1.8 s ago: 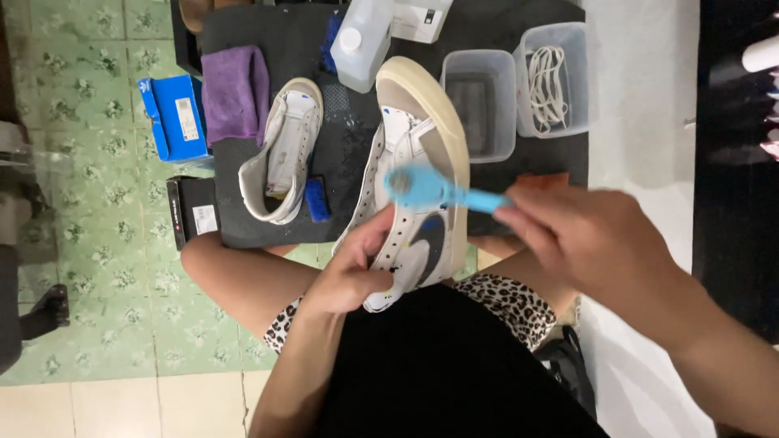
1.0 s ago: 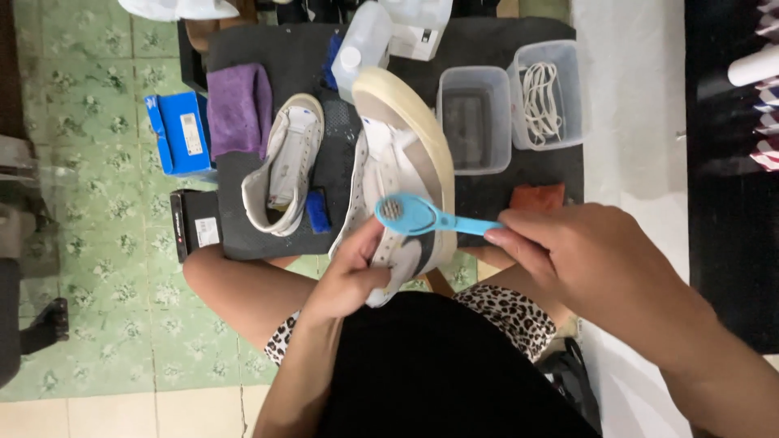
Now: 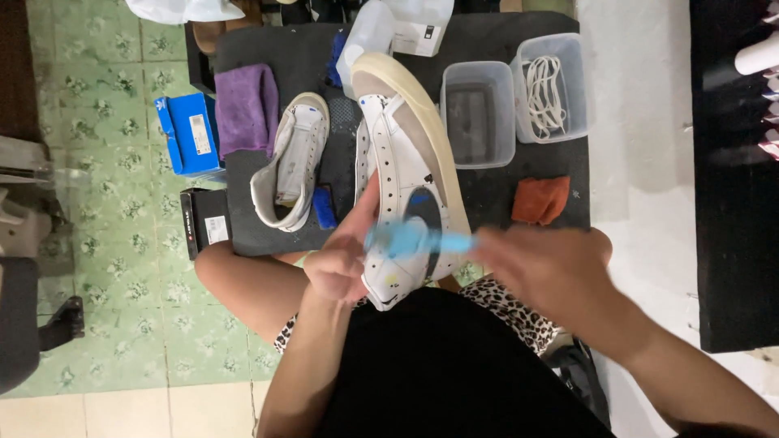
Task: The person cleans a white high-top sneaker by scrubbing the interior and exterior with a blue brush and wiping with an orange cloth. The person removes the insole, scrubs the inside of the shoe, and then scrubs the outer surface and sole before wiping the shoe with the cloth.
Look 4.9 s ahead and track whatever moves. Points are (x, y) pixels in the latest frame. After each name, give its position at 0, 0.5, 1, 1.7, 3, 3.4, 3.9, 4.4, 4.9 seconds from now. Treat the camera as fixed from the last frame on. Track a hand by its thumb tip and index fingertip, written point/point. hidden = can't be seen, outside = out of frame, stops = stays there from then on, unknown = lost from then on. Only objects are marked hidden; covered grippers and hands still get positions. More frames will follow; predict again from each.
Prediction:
white high-top sneaker with grey swoosh: (405, 183) (397, 156) (429, 166) (451, 214) (421, 225) (419, 216) (421, 209) (431, 228) (462, 212)
light blue long-handled brush: (446, 242) (449, 139) (502, 118) (580, 107) (495, 225) (491, 233) (506, 247) (476, 144) (499, 96)
left hand: (356, 279)/(386, 155) (402, 263)/(427, 156) (454, 271)/(462, 180) (420, 236)/(442, 184) (412, 239)/(420, 194) (413, 224)/(420, 183) (415, 211)/(424, 185) (395, 241)/(402, 177) (455, 243)/(433, 177)
right hand: (483, 253)/(482, 241) (418, 189)/(461, 182) (476, 158)/(496, 175) (495, 167)/(529, 177) (542, 222)/(547, 224) (530, 236)/(525, 238) (547, 246)/(531, 243) (516, 157)/(519, 156) (468, 169)/(496, 169)

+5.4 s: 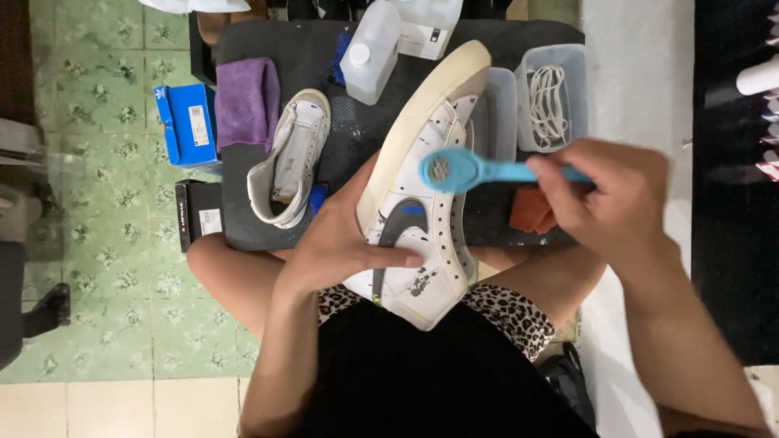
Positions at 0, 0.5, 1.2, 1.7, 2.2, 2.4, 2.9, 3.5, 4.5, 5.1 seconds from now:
white high-top sneaker with grey swoosh: (420, 195) (431, 213) (434, 229) (431, 216) (435, 203) (432, 201) (425, 204) (370, 219) (396, 220) (401, 230)
light blue long-handled brush: (502, 172) (510, 237) (522, 186) (542, 161) (511, 185) (487, 206) (512, 165) (508, 167) (494, 156) (502, 149)
left hand: (425, 257)/(402, 143) (424, 275)/(415, 160) (424, 295)/(422, 186) (431, 281)/(412, 163) (425, 269)/(398, 165) (424, 264)/(393, 163) (419, 258)/(389, 166) (378, 255)/(336, 186) (414, 253)/(369, 186) (411, 257)/(381, 197)
right hand: (533, 160)/(545, 179) (526, 218)/(568, 238) (587, 153)/(604, 200) (608, 136)/(633, 194) (526, 205)/(592, 217) (496, 226)/(548, 223) (533, 160)/(574, 191) (518, 192)/(516, 166) (503, 171)/(498, 159) (517, 168)/(508, 155)

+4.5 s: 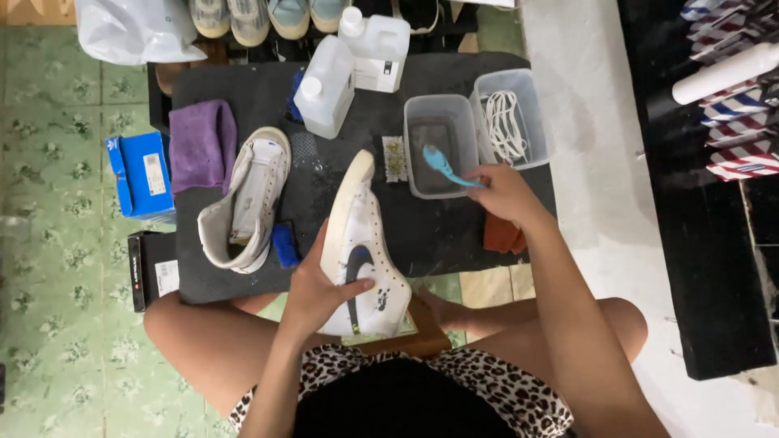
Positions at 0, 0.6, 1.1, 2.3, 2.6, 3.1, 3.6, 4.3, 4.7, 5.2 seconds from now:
white high-top sneaker with grey swoosh: (360, 249) (366, 259) (362, 227) (371, 244) stops
light blue long-handled brush: (458, 178) (464, 170) (455, 165) (436, 192) (448, 189) stops
left hand: (381, 282)/(329, 216) (378, 288)/(342, 226) (374, 259)/(332, 197) (382, 266)/(347, 215) stops
right hand: (468, 191)/(462, 180) (481, 188)/(471, 176) (466, 171)/(460, 163) (442, 204)/(436, 193) (451, 196)/(448, 192) (402, 186)/(437, 191) stops

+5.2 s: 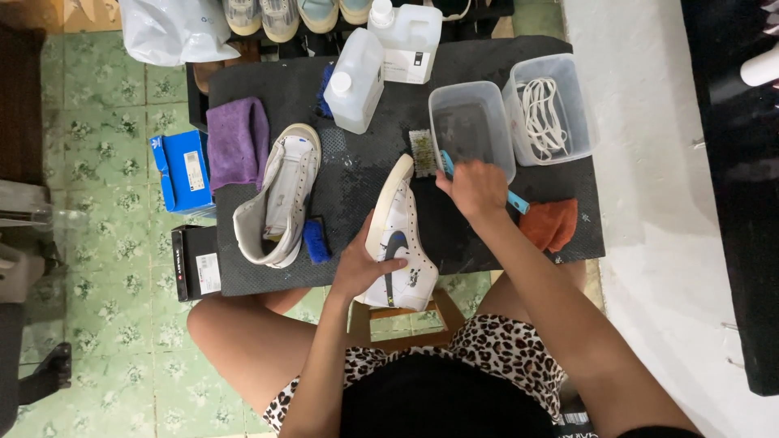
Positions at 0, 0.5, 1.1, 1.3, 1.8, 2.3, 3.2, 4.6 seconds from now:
light blue long-handled brush: (481, 181) (480, 180) (484, 159) (486, 184) (492, 193) (515, 202) (465, 182) (478, 173)
left hand: (412, 261)/(374, 206) (413, 261)/(375, 207) (412, 259)/(378, 212) (414, 258)/(375, 208) (415, 257)/(371, 211) (411, 261)/(366, 212) (411, 260)/(367, 209) (385, 223)/(377, 215)
right hand: (433, 175)/(464, 186) (432, 178)/(462, 184) (490, 173)/(488, 178) (497, 200)/(493, 204) (501, 207)/(494, 198) (513, 201)/(521, 200) (457, 189)/(464, 182) (484, 185)/(478, 178)

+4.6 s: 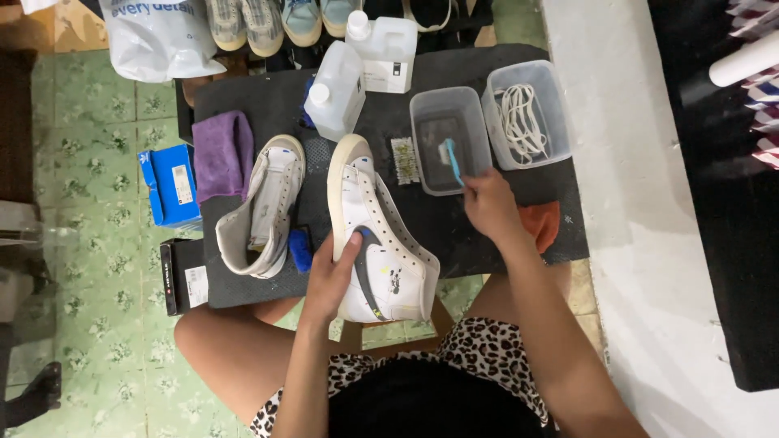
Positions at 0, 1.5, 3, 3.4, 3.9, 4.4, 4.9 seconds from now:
white high-top sneaker with grey swoosh: (377, 236) (387, 249) (400, 253) (394, 243) (377, 241) (368, 248) (368, 261)
light blue long-handled brush: (460, 178) (436, 224) (442, 240) (439, 218) (473, 195) (476, 181) (482, 205)
left hand: (364, 229)/(358, 222) (389, 250)/(349, 202) (403, 259)/(354, 208) (392, 241)/(352, 197) (361, 234)/(364, 212) (336, 222)/(355, 209) (313, 239)/(355, 221)
right hand: (466, 190)/(460, 183) (428, 230)/(417, 218) (438, 248)/(423, 231) (428, 221)/(421, 214) (475, 204)/(469, 211) (483, 194)/(481, 187) (490, 227)/(482, 206)

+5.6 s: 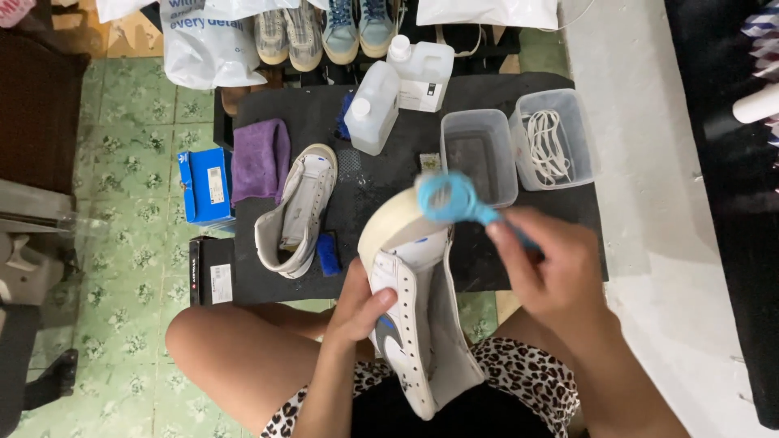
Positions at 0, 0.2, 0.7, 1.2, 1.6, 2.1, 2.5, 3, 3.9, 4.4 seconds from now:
white high-top sneaker with grey swoosh: (416, 298) (414, 289) (417, 222) (404, 228) (395, 231) (424, 256) (420, 275) (416, 278) (420, 286) (367, 262)
light blue long-handled brush: (484, 215) (502, 221) (518, 197) (513, 203) (511, 215) (478, 247) (483, 248) (480, 232) (509, 237) (539, 209)
left hand: (406, 289)/(411, 273) (403, 295)/(385, 286) (430, 245)/(393, 177) (424, 254)/(374, 184) (414, 264)/(358, 189) (436, 267)/(406, 198) (430, 269)/(398, 201) (431, 267)/(397, 202) (361, 251)/(411, 281) (312, 206)/(347, 210)
right hand: (488, 229)/(483, 231) (510, 235)/(506, 229) (528, 218)/(522, 214) (511, 213)/(518, 202) (508, 225)/(513, 210) (471, 256)/(475, 239) (479, 259)/(475, 243) (477, 237)/(476, 220) (504, 245)/(507, 245) (536, 223)/(532, 215)

